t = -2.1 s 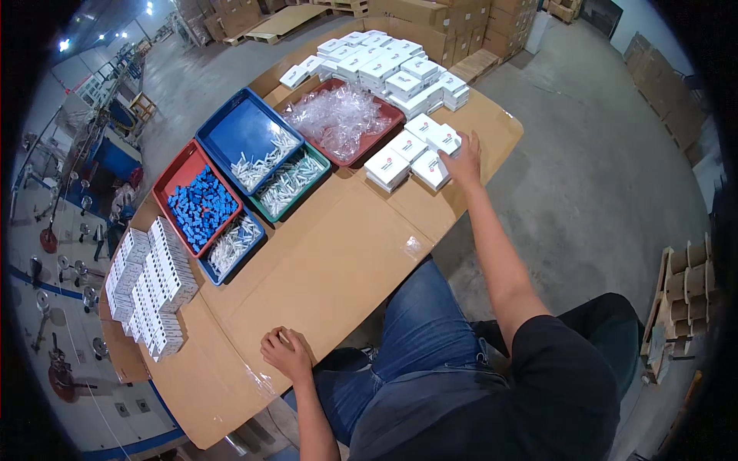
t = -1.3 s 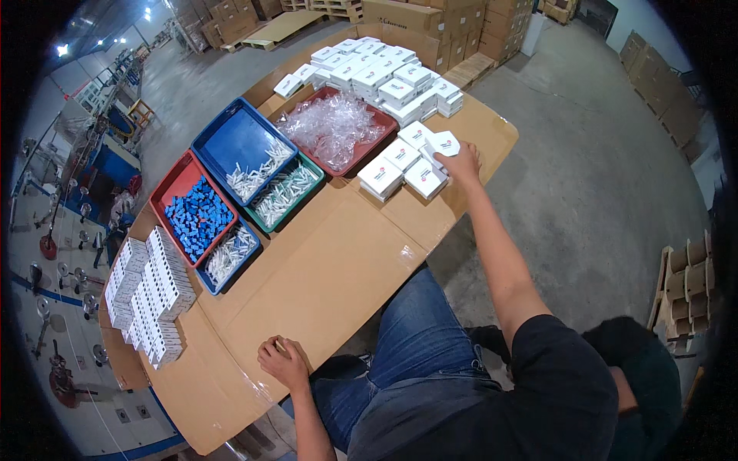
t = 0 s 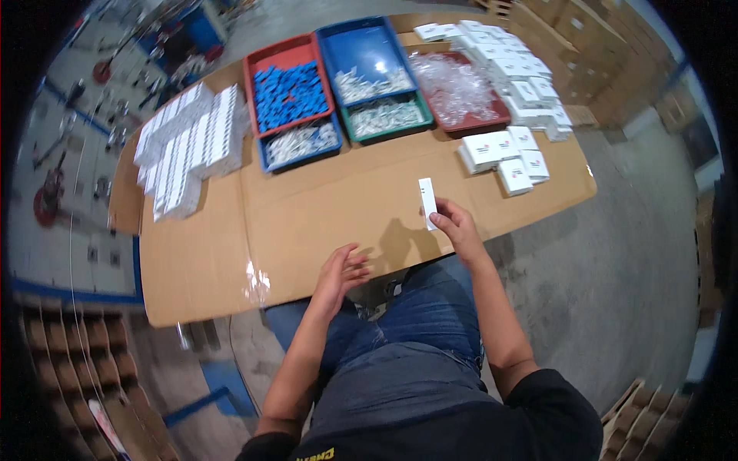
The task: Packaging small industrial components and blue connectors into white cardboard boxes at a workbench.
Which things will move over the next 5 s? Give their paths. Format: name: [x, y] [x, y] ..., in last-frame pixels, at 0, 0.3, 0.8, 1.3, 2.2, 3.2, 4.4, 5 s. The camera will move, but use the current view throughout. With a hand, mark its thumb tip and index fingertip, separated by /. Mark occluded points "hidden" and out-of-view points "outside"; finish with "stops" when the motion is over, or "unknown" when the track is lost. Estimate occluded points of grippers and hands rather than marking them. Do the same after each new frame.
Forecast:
white plastic box base: [428, 204] [359, 248] [333, 257] [339, 264] [343, 266] [343, 265] [339, 257] [351, 264]
white square box lid: [434, 204] [368, 249] [338, 255] [343, 262] [347, 263] [348, 264] [345, 253] [358, 259]
left hand: [343, 247]/[356, 246] [340, 231]/[375, 234] [324, 247]/[348, 237] [330, 254]/[325, 232] [335, 255]/[339, 232] [324, 250]/[353, 246] [334, 254]/[356, 242] [365, 293]/[328, 243]
right hand: [428, 219]/[429, 198] [373, 274]/[365, 228] [340, 284]/[332, 235] [350, 292]/[337, 243] [360, 283]/[345, 246] [338, 287]/[332, 242] [351, 271]/[337, 236] [354, 252]/[346, 234]

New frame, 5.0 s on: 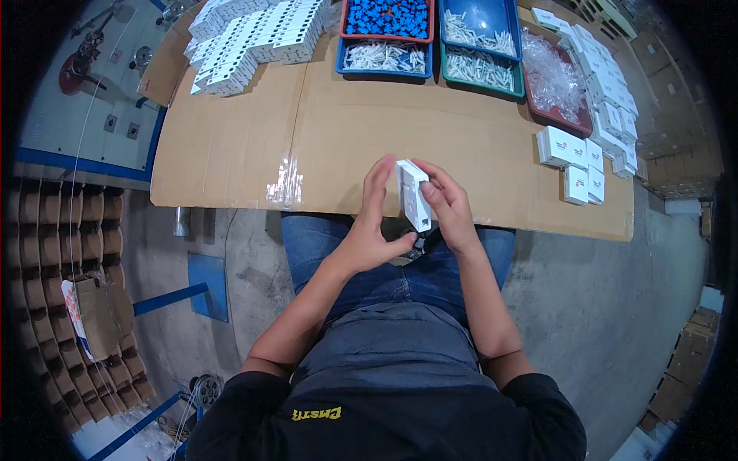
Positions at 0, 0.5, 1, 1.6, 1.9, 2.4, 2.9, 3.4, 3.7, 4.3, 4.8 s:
white plastic box base: [411, 196] [383, 180] [381, 181] [392, 184] [395, 188] [398, 192] [393, 193] [401, 178] [394, 164] [395, 148] [393, 146]
white square box lid: [421, 194] [392, 179] [389, 178] [401, 182] [404, 186] [408, 192] [408, 189] [454, 167] [447, 165] [457, 153] [457, 153]
left hand: [412, 231]/[397, 164] [382, 178]/[397, 174] [379, 179]/[396, 179] [409, 216]/[377, 154] [411, 227]/[387, 159] [388, 181]/[414, 184] [381, 182]/[407, 180] [400, 186]/[380, 154] [392, 187]/[370, 148] [387, 172]/[367, 133] [387, 181]/[365, 138]
right hand: [419, 185]/[414, 163] [397, 210]/[397, 173] [399, 204]/[395, 171] [406, 200]/[405, 159] [395, 218]/[403, 161] [389, 233]/[404, 165] [403, 220]/[410, 163] [436, 176]/[462, 167] [434, 182]/[452, 172] [441, 171]/[456, 161] [485, 149]/[491, 140]

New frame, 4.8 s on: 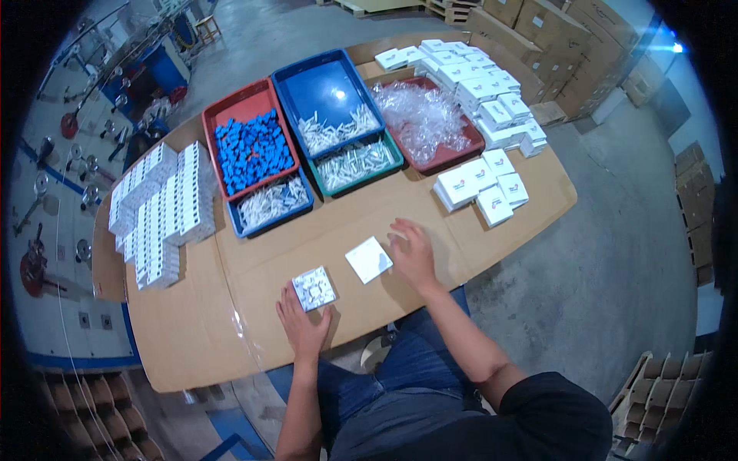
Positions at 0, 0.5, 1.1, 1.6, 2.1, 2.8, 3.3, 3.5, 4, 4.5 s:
small clear plastic bag: hidden hidden hidden [430, 99] [370, 215] [343, 292] [341, 295] [342, 294] [340, 294] [347, 299]
left hand: [328, 309]/[290, 285] [333, 313]/[292, 289] [339, 326]/[298, 303] [339, 325]/[298, 299] [322, 286]/[321, 279] [332, 290]/[340, 290] [324, 294]/[332, 296] [338, 306]/[331, 302] [344, 307]/[339, 305] [350, 306]/[348, 301]
right hand: [392, 237]/[393, 225] [422, 97]/[422, 93] [432, 88]/[432, 85] [432, 91]/[428, 84] [375, 219]/[368, 189] [361, 291]/[353, 285] [353, 296]/[351, 295] [353, 294]/[351, 293] [350, 297]/[349, 299] [354, 292]/[351, 283]

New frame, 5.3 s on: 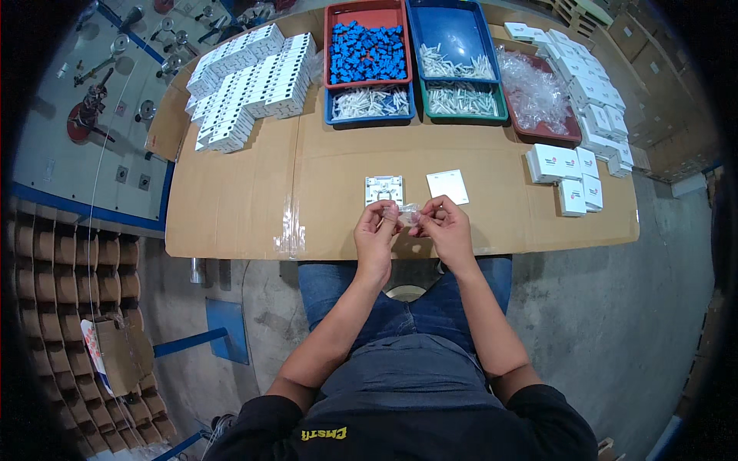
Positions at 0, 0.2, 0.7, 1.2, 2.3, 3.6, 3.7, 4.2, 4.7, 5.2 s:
small clear plastic bag: [407, 216] [408, 212] [406, 214] [404, 218] [398, 221] [371, 214] [359, 212] [356, 217] [360, 222] [362, 220]
left hand: [392, 207]/[394, 205] [392, 205]/[393, 202] [394, 208]/[396, 205] [392, 208]/[398, 205] [400, 224]/[392, 192] [388, 216]/[387, 202] [372, 206]/[368, 197] [368, 215]/[358, 206] [373, 219]/[362, 207] [374, 220]/[361, 205]
right hand: [418, 214]/[420, 208] [422, 212]/[419, 206] [423, 216]/[416, 210] [420, 218]/[413, 216] [412, 222]/[408, 214] [431, 198]/[426, 195] [454, 168]/[449, 162] [477, 77]/[472, 72] [467, 71]/[465, 73] [476, 61]/[474, 60]

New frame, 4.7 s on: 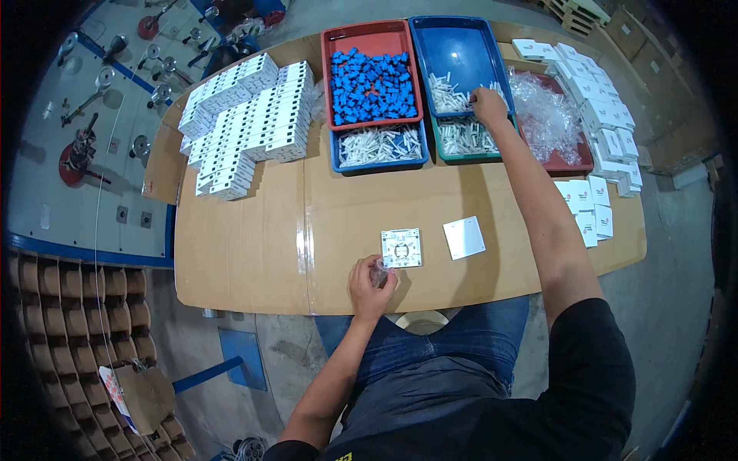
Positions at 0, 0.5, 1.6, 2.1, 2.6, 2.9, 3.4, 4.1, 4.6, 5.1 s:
small clear plastic bag: [378, 273] [380, 272] [388, 258] [380, 262] [379, 263] [376, 264] [378, 270] [381, 281] [379, 276] [390, 265]
small white plastic sleeve: hidden [491, 91] [397, 251] hidden hidden hidden hidden hidden hidden hidden
small white plastic sleeve: hidden hidden hidden hidden hidden hidden hidden hidden [497, 131] [396, 252]
left hand: [392, 270]/[379, 259] [392, 270]/[379, 257] [387, 263]/[386, 244] [366, 266]/[380, 237] [357, 268]/[373, 236] [351, 264]/[370, 234] [358, 263]/[382, 253] [364, 270]/[390, 262] [362, 261]/[388, 258] [372, 257]/[396, 254]
right hand: [478, 98]/[475, 99] [488, 89]/[486, 87] [409, 251]/[403, 245] [402, 276]/[398, 273] [403, 268]/[393, 271] [404, 264]/[392, 266] [454, 196]/[451, 194] [482, 142]/[488, 140] [494, 132]/[497, 130] [399, 252]/[400, 244]

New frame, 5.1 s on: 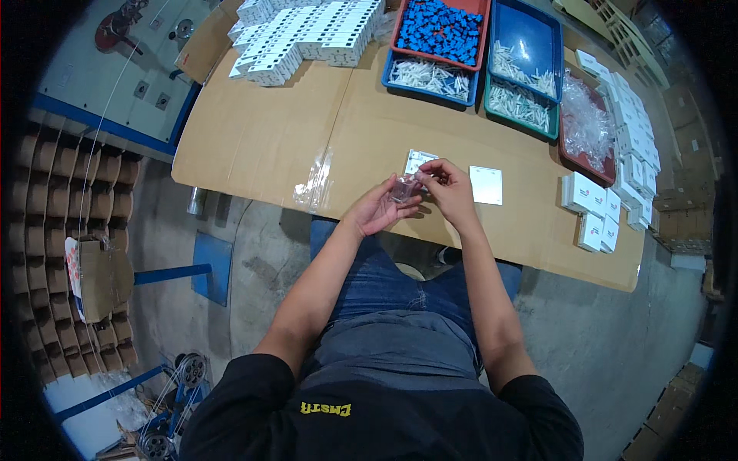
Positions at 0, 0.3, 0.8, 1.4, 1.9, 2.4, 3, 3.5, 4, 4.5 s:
small white plastic sleeve: hidden hidden hidden hidden hidden hidden [462, 84] [416, 176] [410, 178] hidden
right hand: [421, 174]/[423, 168] [414, 180]/[417, 175] [406, 186]/[410, 183] [406, 197]/[401, 192] [449, 132]/[447, 129] [459, 83]/[459, 86] [462, 86]/[466, 87] [423, 178]/[422, 172] [411, 178]/[413, 179] [397, 179]/[406, 199]

